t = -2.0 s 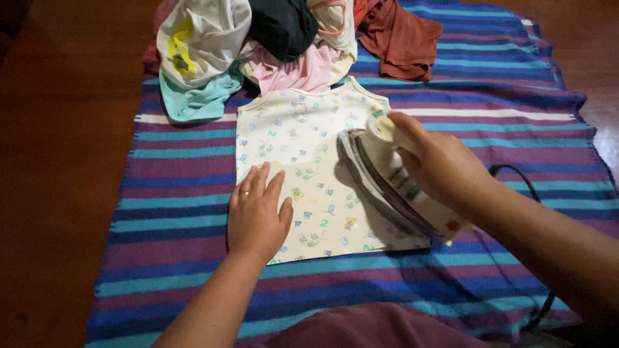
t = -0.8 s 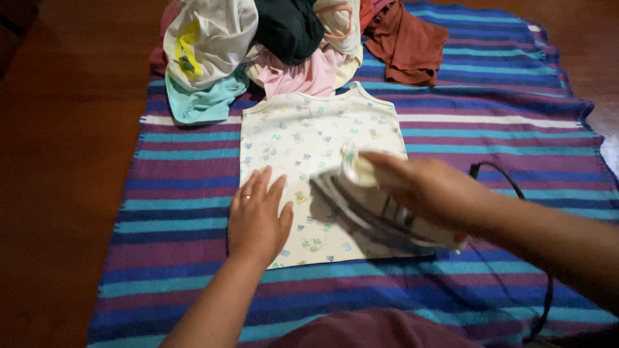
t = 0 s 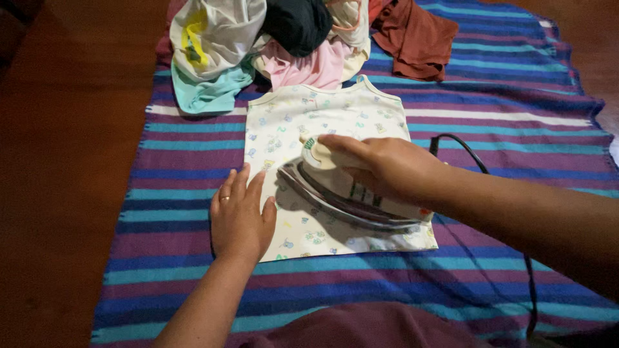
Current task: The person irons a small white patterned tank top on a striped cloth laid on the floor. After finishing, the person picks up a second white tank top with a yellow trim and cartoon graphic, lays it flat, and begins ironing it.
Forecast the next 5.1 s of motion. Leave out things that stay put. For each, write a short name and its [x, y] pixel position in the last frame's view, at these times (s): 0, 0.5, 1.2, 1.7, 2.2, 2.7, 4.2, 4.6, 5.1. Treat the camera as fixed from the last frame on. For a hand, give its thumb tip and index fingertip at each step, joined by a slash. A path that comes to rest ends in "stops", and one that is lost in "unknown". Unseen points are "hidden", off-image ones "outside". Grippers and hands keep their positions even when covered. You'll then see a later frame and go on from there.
cream electric iron: [350, 186] [334, 171] [309, 155] [350, 222] [455, 153] [499, 134] [486, 140] [402, 170] [390, 163]
small white patterned tank top: [314, 208] [314, 208] [314, 208] [314, 208] [314, 208] [346, 177] [334, 197] [331, 199] [324, 196]
left hand: [271, 200]/[260, 172] [262, 184]/[253, 162] [258, 206]/[248, 183] [254, 183]/[249, 164] [278, 197]/[274, 175] [257, 186]/[234, 169] [263, 155]/[244, 161] [258, 150]/[249, 158] [246, 148]/[238, 154]
right hand: [349, 174]/[321, 138] [331, 159]/[307, 119] [299, 126]/[280, 85] [349, 218]/[311, 173] [458, 123]/[457, 86] [435, 154]/[444, 152] [487, 119]/[498, 110] [393, 155]/[415, 141] [380, 145]/[397, 134]

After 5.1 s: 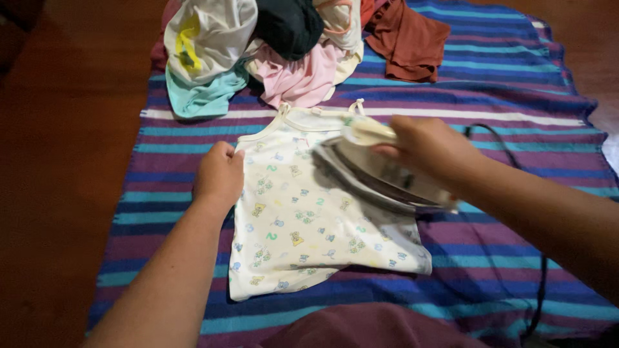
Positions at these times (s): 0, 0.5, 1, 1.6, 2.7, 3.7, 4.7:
cream electric iron: [385, 166] [400, 184] [351, 152] [385, 166] [460, 136] [460, 136] [551, 139]
small white patterned tank top: [319, 201] [319, 201] [318, 201] [334, 198] stops
left hand: [242, 153]/[234, 160] [245, 154]/[237, 159] [244, 158]/[237, 159] [294, 184]/[281, 159] [335, 225]/[326, 185] [343, 229]/[336, 187] [339, 228]/[331, 187]
right hand: [374, 149]/[391, 138] [394, 176]/[415, 158] [335, 134]/[359, 121] [369, 147]/[389, 134] [570, 116]/[562, 117] [589, 208]/[595, 227] [546, 102]/[564, 105]

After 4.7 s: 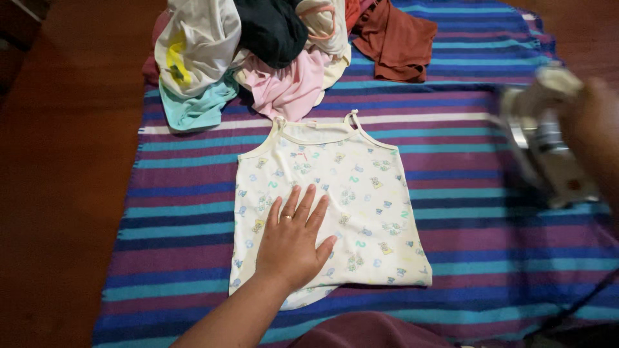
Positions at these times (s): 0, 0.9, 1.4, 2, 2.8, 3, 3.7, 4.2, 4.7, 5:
cream electric iron: [546, 140] [382, 177] [388, 178] [388, 192] [328, 191] [314, 181] [408, 176] [320, 178] [366, 197] [427, 175]
small white patterned tank top: [327, 203] [327, 203] [321, 216] [314, 238] stops
left hand: [334, 238]/[325, 196] [340, 251]/[332, 207] [368, 258]/[377, 250] [268, 191]/[257, 171] [233, 161]/[225, 150] [233, 170]/[222, 159] [241, 194]/[233, 179] [239, 193]/[232, 180] [238, 192]/[235, 184] [238, 191]/[236, 184]
right hand: [541, 102]/[560, 104] [376, 150]/[391, 134] [379, 155]/[390, 138] [379, 176]/[387, 154] [313, 178]/[323, 158] [297, 163]/[308, 148] [404, 157]/[421, 142] [306, 159]/[312, 140] [365, 185]/[365, 159] [426, 152]/[441, 139]

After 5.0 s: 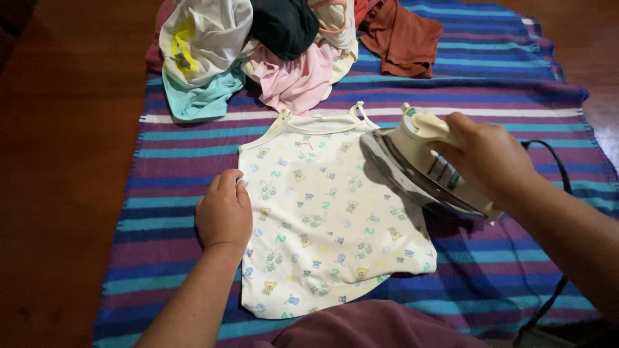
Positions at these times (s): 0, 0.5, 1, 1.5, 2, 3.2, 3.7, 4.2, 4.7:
cream electric iron: [433, 166] [459, 180] [446, 126] [462, 136] [441, 152] [347, 190] [469, 141] [490, 69] [538, 98]
small white patterned tank top: [329, 211] [329, 211] [329, 211] [329, 211] [329, 211] [329, 211] [329, 211] [329, 211] [343, 217]
left hand: [241, 181]/[239, 174] [242, 182]/[240, 175] [241, 183]/[239, 176] [240, 183]/[237, 175] [239, 183]/[238, 176] [241, 185]/[239, 178] [240, 184]/[239, 178] [244, 185]/[242, 180] [251, 176]/[222, 166]
right hand: [430, 145]/[445, 132] [460, 158]/[474, 151] [439, 99]/[459, 89] [460, 111]/[478, 107] [436, 131]/[449, 120] [331, 178]/[339, 160] [458, 110]/[478, 109] [524, 50]/[533, 52] [548, 137]/[580, 124]

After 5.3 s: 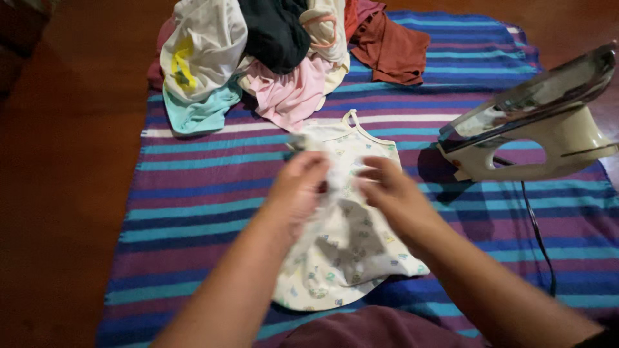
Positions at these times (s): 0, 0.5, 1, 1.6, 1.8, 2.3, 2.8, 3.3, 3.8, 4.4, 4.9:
small white patterned tank top: [343, 213] [325, 159] [368, 170] [344, 154] [343, 175] [350, 189] [338, 130] [337, 146] [340, 182] [337, 189] [330, 204]
left hand: [328, 164]/[332, 162] [295, 166]/[293, 142] [292, 158]/[288, 138] [219, 108]/[259, 116] [283, 183]/[293, 183] [277, 171]/[289, 167] [259, 120]/[276, 122] [260, 164]/[265, 165] [264, 201]/[267, 201] [259, 234]/[252, 220] [254, 242]/[255, 210]
right hand: [365, 188]/[365, 169] [342, 84]/[313, 88] [404, 107]/[386, 105] [420, 94]/[386, 111] [392, 162]/[380, 169] [401, 158]/[387, 162] [399, 122]/[383, 125] [423, 150]/[416, 147] [421, 191]/[413, 193] [417, 225]/[423, 206] [406, 228]/[410, 187]

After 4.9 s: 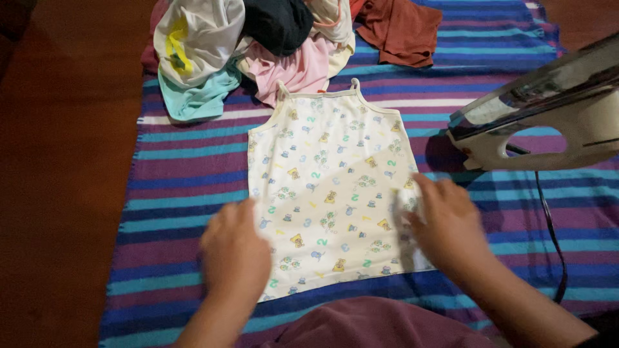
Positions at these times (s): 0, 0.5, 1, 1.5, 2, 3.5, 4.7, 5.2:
cream electric iron: [542, 111] [542, 111] [542, 111] [542, 111] [533, 89] [386, 184] [351, 142] [350, 162]
left hand: [254, 234]/[254, 201] [275, 167]/[264, 137] [266, 151]/[264, 124] [268, 177]/[257, 146] stops
right hand: [411, 218]/[415, 176] [375, 159]/[383, 129] [373, 152]/[377, 124] [456, 184]/[472, 183] [542, 116]/[559, 102] [405, 150]/[429, 155] [340, 103]/[367, 109] [338, 139]/[365, 139]

